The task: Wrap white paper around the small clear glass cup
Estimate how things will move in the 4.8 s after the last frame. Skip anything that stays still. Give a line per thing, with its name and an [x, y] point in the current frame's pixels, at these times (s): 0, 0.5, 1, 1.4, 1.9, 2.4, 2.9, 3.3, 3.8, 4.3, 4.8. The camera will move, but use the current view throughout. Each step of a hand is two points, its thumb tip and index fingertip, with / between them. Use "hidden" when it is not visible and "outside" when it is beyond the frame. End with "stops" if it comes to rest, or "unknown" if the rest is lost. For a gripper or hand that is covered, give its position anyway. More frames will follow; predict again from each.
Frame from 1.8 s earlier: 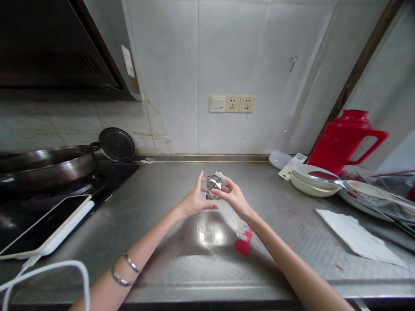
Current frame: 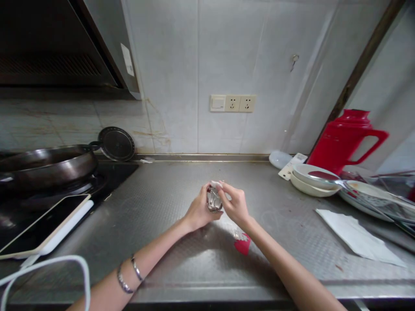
small clear glass cup: [215, 199] [212, 199] [215, 197] [207, 191] [212, 194] [209, 188] [213, 195] [212, 193] [212, 192] [205, 185] [208, 190]
small folded white paper: [216, 185] [212, 191] [219, 181] [212, 186] [213, 182] [205, 198] [211, 185] [205, 198] [215, 184] [208, 198] [214, 182]
left hand: [222, 213]/[214, 185] [223, 209]/[211, 186] [227, 212]/[214, 185] [221, 200]/[208, 186] [223, 206]/[210, 185] [220, 208]/[208, 185] [223, 206]/[214, 188] unknown
right hand: [220, 188]/[211, 184] [218, 197]/[207, 192] [223, 184]/[215, 187] [218, 195]/[208, 187] [221, 189]/[211, 183] [214, 203]/[202, 201] [219, 192]/[208, 185] [214, 204]/[202, 199] [221, 191]/[211, 183] [218, 200]/[206, 196] [213, 192]/[210, 179]

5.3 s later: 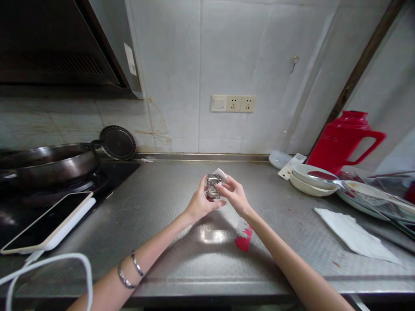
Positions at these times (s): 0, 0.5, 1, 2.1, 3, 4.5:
small clear glass cup: [213, 187] [213, 191] [213, 191] [212, 192] [215, 197] [213, 195]
small folded white paper: [220, 174] [218, 178] [222, 178] [219, 177] [213, 185] [210, 187]
left hand: [226, 203]/[211, 176] [223, 208]/[209, 173] [225, 208]/[213, 181] [225, 206]/[212, 182] [225, 211]/[218, 187] [224, 204]/[217, 188]
right hand: [217, 186]/[216, 175] [218, 181]/[214, 185] [224, 177]/[224, 188] [224, 181]/[222, 189] [219, 189]/[210, 190] [219, 192]/[207, 186]

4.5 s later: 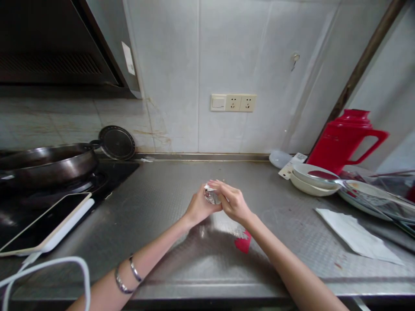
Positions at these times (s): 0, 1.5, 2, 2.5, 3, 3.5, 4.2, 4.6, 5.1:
small clear glass cup: [212, 196] [205, 185] [212, 196] [206, 186] [210, 189] [208, 188] [212, 190] [210, 191] [214, 196]
small folded white paper: [209, 187] [215, 187] [207, 188] [204, 197] [225, 176] [215, 178] [220, 180] [223, 178] [212, 182]
left hand: [224, 205]/[217, 188] [219, 192]/[208, 184] [223, 205]/[217, 190] [214, 201]/[210, 188] [222, 200]/[212, 184] [220, 198]/[206, 176] [222, 209]/[211, 177] [221, 207]/[210, 179] [225, 212]/[215, 184]
right hand: [218, 193]/[206, 187] [221, 184]/[215, 186] [216, 194]/[206, 188] [212, 201]/[200, 200] [232, 174]/[225, 175] [213, 193]/[210, 181] [219, 180]/[211, 186] [223, 178]/[220, 182] [219, 188]/[210, 188]

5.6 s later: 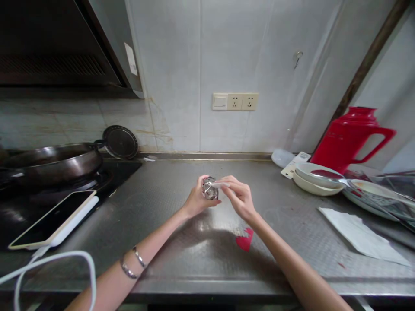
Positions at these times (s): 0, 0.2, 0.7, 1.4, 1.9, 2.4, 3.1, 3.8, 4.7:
small folded white paper: [217, 184] [221, 174] [207, 189] [206, 192] [222, 177] [215, 182] [207, 184] [215, 182] [209, 185]
left hand: [221, 202]/[210, 178] [223, 209]/[214, 180] [219, 202]/[211, 178] [221, 204]/[212, 182] [223, 202]/[210, 181] [224, 195]/[212, 185] [223, 200]/[218, 186] [222, 196]/[213, 186] [220, 191]/[214, 185]
right hand: [223, 186]/[213, 187] [226, 179]/[220, 180] [218, 194]/[206, 190] [217, 195]/[204, 190] [227, 178]/[221, 179] [220, 186]/[213, 182] [217, 191]/[207, 186] [224, 186]/[216, 182] [219, 193]/[209, 189]

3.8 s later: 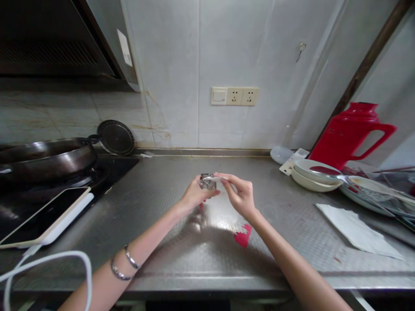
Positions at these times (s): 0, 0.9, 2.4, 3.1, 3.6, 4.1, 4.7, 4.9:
small clear glass cup: [207, 182] [207, 181] [212, 188] [209, 186] [208, 185] [214, 193] [210, 186] [206, 182]
small folded white paper: [213, 179] [208, 182] [217, 175] [221, 170] [214, 178] [211, 179] [210, 190] [223, 170]
left hand: [220, 192]/[211, 183] [219, 188]/[213, 182] [219, 207]/[211, 170] [222, 201]/[210, 175] [218, 198]/[207, 175] [220, 207]/[215, 182] [217, 199]/[209, 177] [217, 195]/[207, 174]
right hand: [223, 182]/[214, 179] [218, 189]/[208, 185] [216, 177]/[209, 179] [224, 173]/[220, 177] [218, 182]/[211, 181] [217, 182]/[210, 181] [216, 187]/[210, 188] [228, 174]/[221, 173]

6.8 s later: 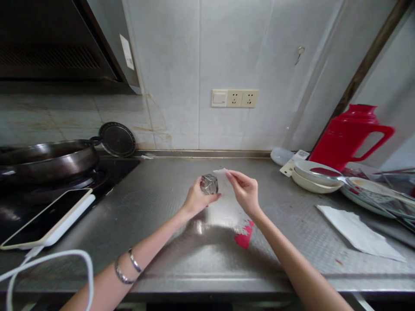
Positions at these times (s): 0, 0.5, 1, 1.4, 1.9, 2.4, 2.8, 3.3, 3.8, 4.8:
small clear glass cup: [209, 184] [211, 193] [211, 188] [213, 187] [212, 185] [213, 190] [208, 185] [212, 191] [209, 189] [212, 191]
small folded white paper: [220, 172] [207, 186] [214, 181] [216, 173] [217, 173] [215, 175] [219, 180] [208, 177] [207, 182] [210, 189]
left hand: [221, 195]/[210, 182] [222, 200]/[221, 187] [221, 198]/[212, 184] [225, 199]/[214, 181] [224, 197]/[216, 181] [221, 208]/[216, 175] [220, 200]/[210, 174] [222, 206]/[214, 180] [221, 201]/[209, 178] [221, 206]/[213, 180]
right hand: [226, 177]/[221, 175] [216, 192]/[205, 188] [221, 181]/[216, 182] [222, 177]/[217, 175] [215, 186]/[216, 170] [218, 177]/[211, 179] [220, 179]/[217, 180] [219, 183]/[210, 177] [217, 188]/[207, 185] [218, 185]/[209, 188]

